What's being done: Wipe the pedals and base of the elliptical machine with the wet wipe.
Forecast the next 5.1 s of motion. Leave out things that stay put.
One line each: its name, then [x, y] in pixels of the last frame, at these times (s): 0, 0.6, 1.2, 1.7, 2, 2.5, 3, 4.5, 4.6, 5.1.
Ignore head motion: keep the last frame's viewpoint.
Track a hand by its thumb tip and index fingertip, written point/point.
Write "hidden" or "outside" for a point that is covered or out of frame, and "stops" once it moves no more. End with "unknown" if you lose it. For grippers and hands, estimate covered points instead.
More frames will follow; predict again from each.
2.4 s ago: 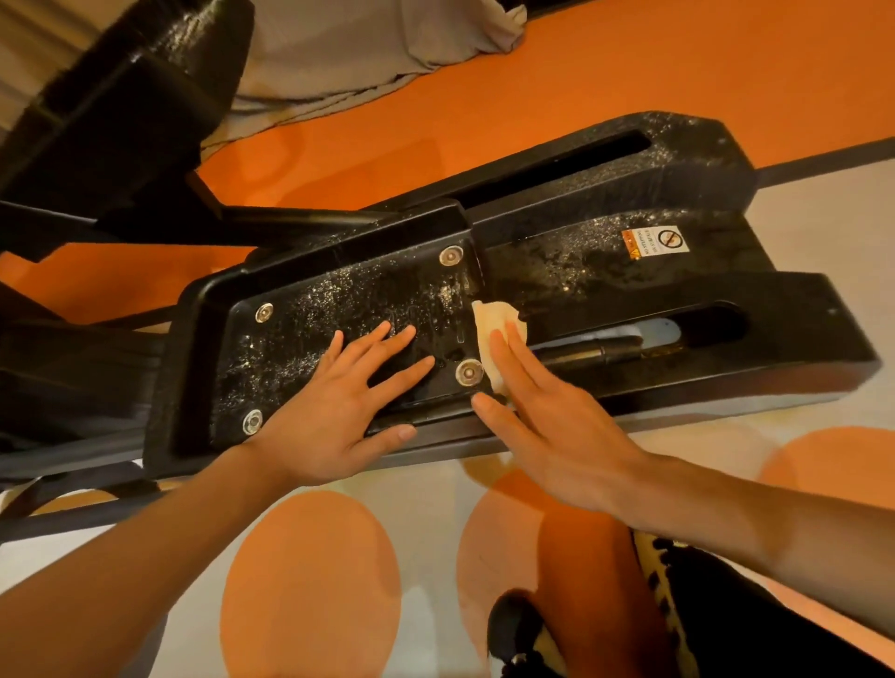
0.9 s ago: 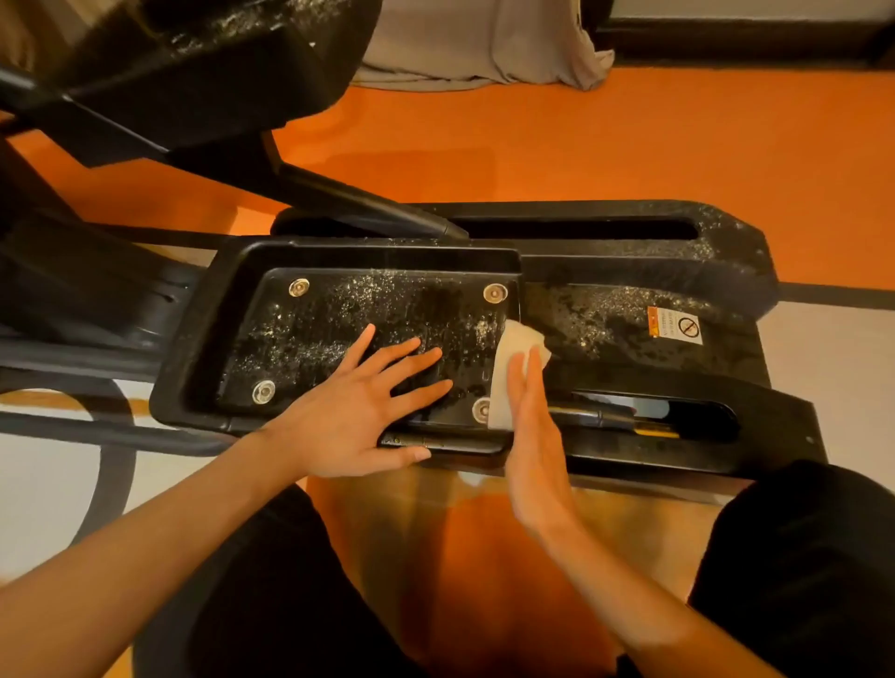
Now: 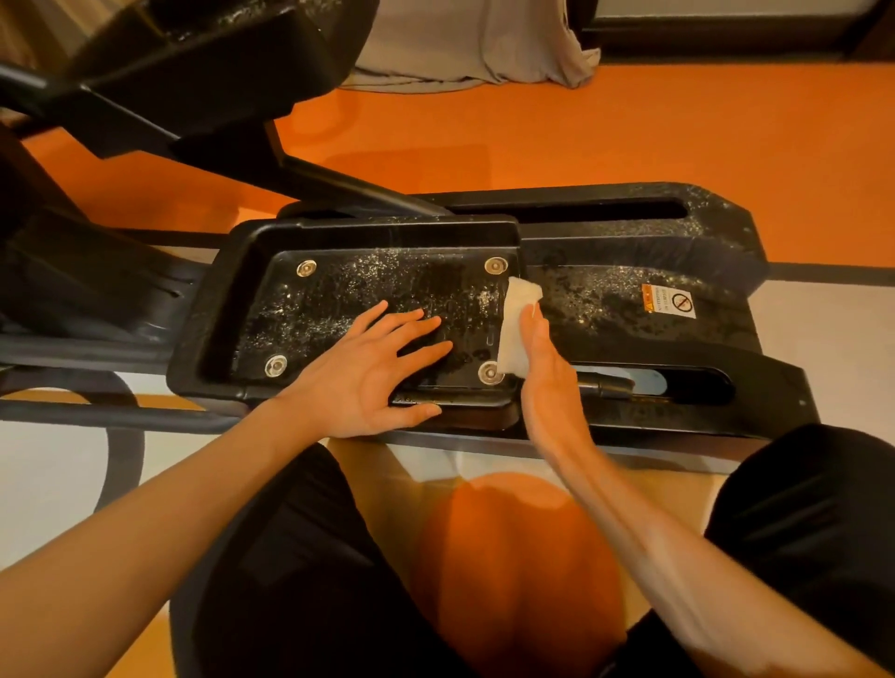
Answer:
white wet wipe: [519, 324] [495, 395] [372, 384] [357, 412] [428, 410] [346, 402] [322, 386] [488, 342] [488, 344] [490, 279]
left hand: [438, 399]/[444, 340] [408, 393]/[411, 340] [287, 376]/[304, 332] [285, 375]/[301, 332] [286, 373]/[301, 328] [280, 365]/[299, 331] [281, 364]/[297, 331] [291, 364]/[296, 331] stops
right hand: [528, 318]/[514, 309] [481, 464]/[493, 394] [393, 459]/[356, 392] [390, 469]/[355, 416] [460, 470]/[442, 416] [389, 458]/[362, 401] [330, 461]/[306, 385] [499, 380]/[493, 334] [495, 402]/[492, 341] [471, 307]/[493, 291]

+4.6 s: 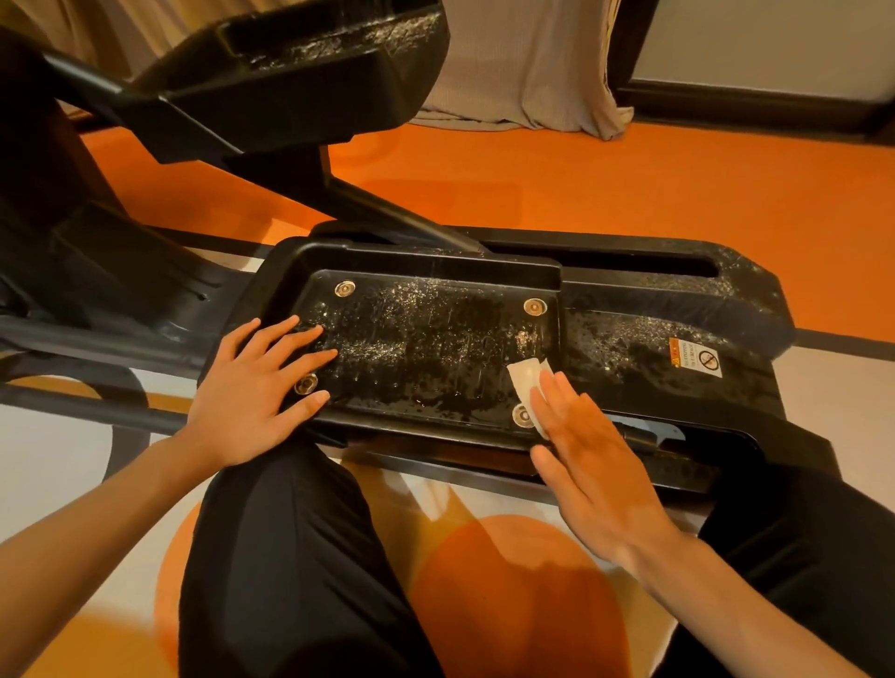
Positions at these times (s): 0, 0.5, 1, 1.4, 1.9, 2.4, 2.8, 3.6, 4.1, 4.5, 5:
white wet wipe: [531, 387] [533, 321] [535, 302] [531, 304] [455, 287] [507, 294] [358, 281] [503, 296] [343, 277] [312, 275] [317, 274]
left hand: [325, 385]/[329, 351] [323, 387]/[327, 352] [325, 387]/[328, 354] [327, 386]/[327, 354] [324, 385]/[324, 353] [324, 386]/[323, 352] [321, 386]/[322, 354] [318, 387]/[319, 351] [320, 387]/[317, 350] [313, 386]/[311, 352] [310, 382]/[310, 353]
right hand: [540, 449]/[531, 383] [518, 348]/[531, 332] [506, 331]/[535, 319] [498, 336]/[529, 321] [419, 316]/[439, 284] [506, 332]/[507, 296] [339, 303]/[350, 276] [498, 335]/[498, 295] [323, 309]/[339, 272] [277, 299]/[298, 280] [274, 314]/[288, 271]

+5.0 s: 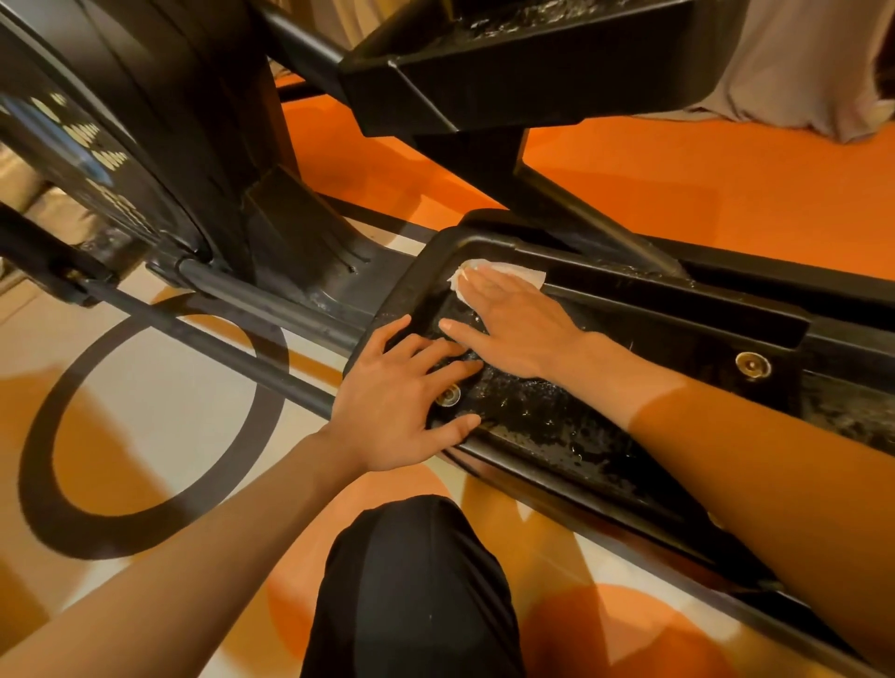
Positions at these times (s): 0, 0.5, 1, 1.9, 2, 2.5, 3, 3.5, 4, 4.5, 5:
white wet wipe: [494, 277] [634, 321] [655, 320] [704, 464] [710, 483] [720, 423] [730, 419] [728, 444] [697, 383] [700, 342] [677, 410]
left hand: [477, 406]/[471, 365] [472, 407]/[471, 365] [470, 409]/[469, 367] [463, 406]/[465, 361] [464, 406]/[465, 360] [464, 403]/[464, 361] [465, 403]/[464, 361] [462, 404]/[462, 361] stops
right hand: [444, 316]/[459, 267] [614, 371]/[608, 310] [643, 360]/[624, 312] unknown

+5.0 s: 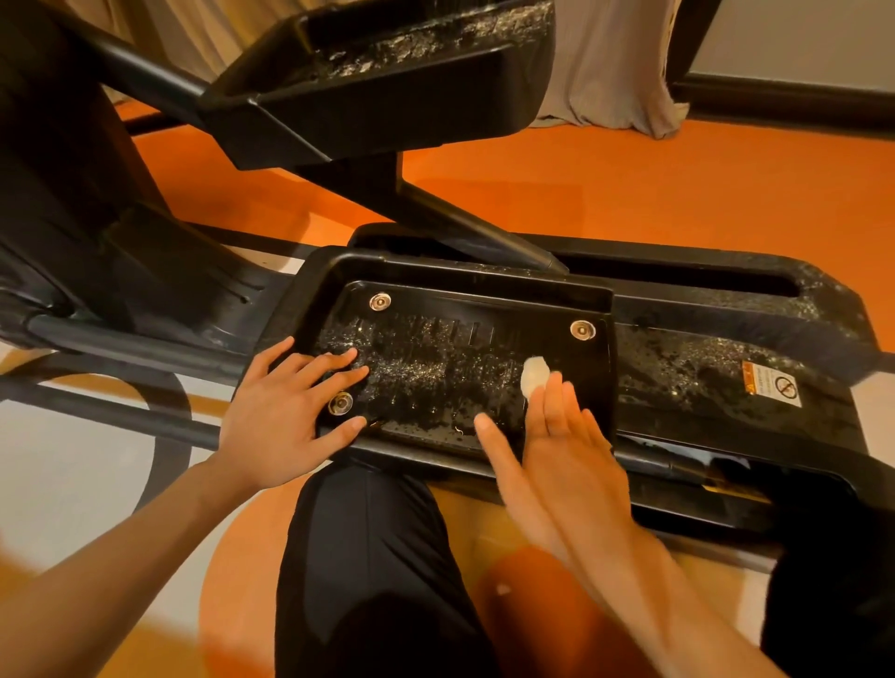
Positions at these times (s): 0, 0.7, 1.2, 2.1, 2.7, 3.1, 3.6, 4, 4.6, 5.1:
white wet wipe: [537, 379] [600, 310] [564, 417] [470, 433] [528, 434] [502, 365] [498, 362] [500, 395] [482, 399] [455, 372]
right hand: [483, 412]/[539, 374] [547, 338]/[605, 315] [533, 464]/[558, 401] [505, 466]/[480, 448] [575, 481]/[526, 425] [468, 402]/[509, 360] [464, 379]/[511, 352] [449, 427]/[502, 390] [439, 445]/[483, 396] [423, 414]/[465, 375]

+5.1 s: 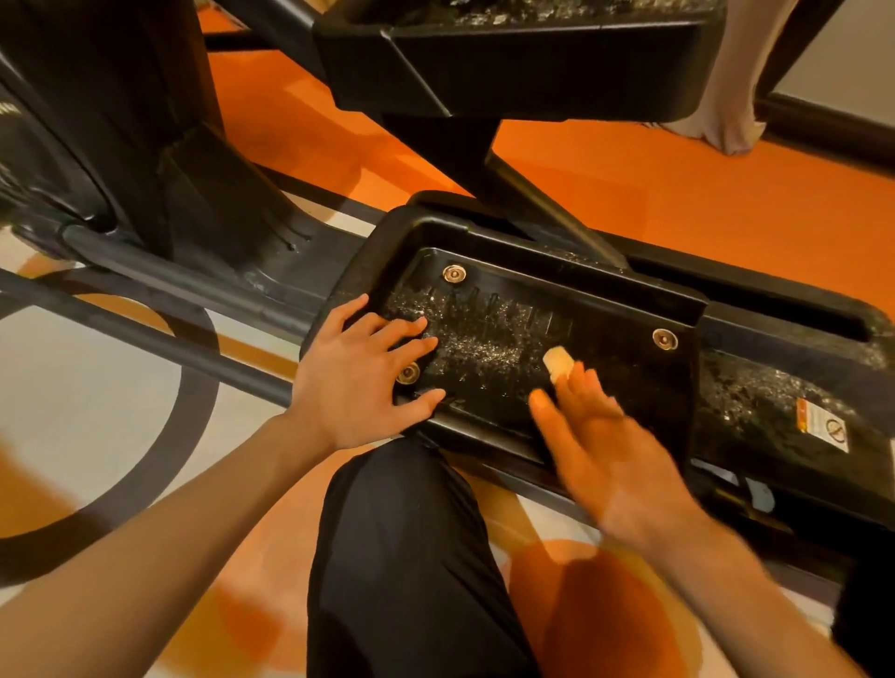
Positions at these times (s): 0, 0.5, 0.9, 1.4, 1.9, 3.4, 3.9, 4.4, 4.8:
white wet wipe: [559, 365] [572, 324] [565, 323] [549, 365] [541, 363] [456, 401] [423, 383] [392, 342] [421, 258]
left hand: [436, 388]/[425, 341] [437, 386]/[427, 338] [433, 382]/[426, 336] [436, 377]/[420, 329] [437, 377]/[414, 315] [398, 343]/[361, 286] [388, 338]/[361, 281] stops
right hand: [547, 406]/[549, 368] [558, 351]/[562, 329] [543, 339]/[568, 315] [542, 387]/[544, 345] [543, 418]/[526, 365] [518, 448]/[479, 411] [477, 424]/[420, 389] [375, 400]/[373, 383] [404, 281]/[416, 253]

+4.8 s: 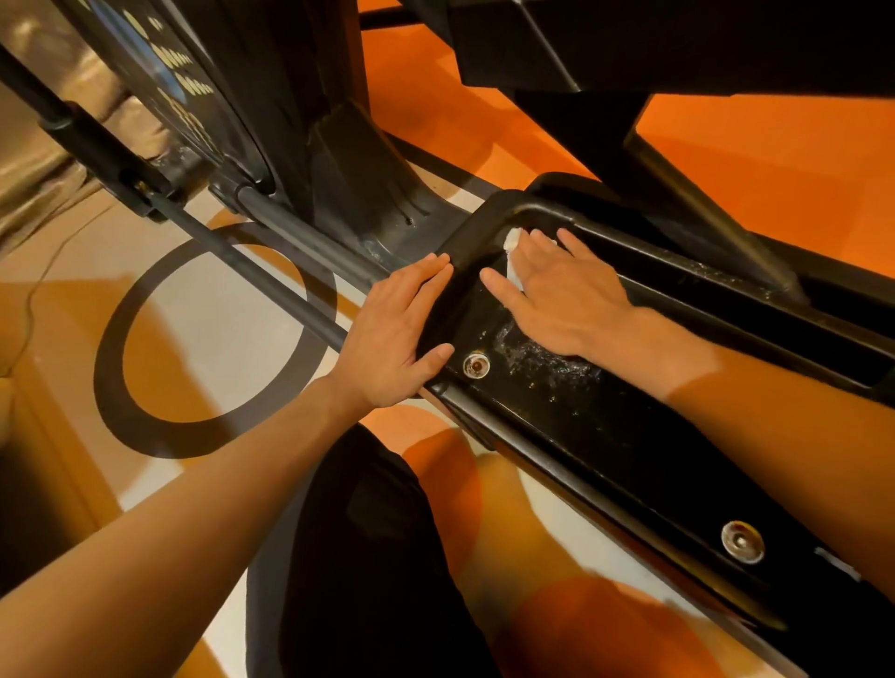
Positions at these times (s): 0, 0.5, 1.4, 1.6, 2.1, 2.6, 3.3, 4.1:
white wet wipe: [516, 250] [470, 304] [472, 318] [476, 348] [471, 298] [480, 293] [537, 250] [552, 260]
right hand: [487, 274]/[516, 243] [459, 340]/[458, 301] [478, 358]/[459, 319] [487, 396]/[462, 339] [455, 341]/[454, 302] [467, 323]/[475, 301] [516, 297]/[536, 258] [547, 300]/[549, 263]

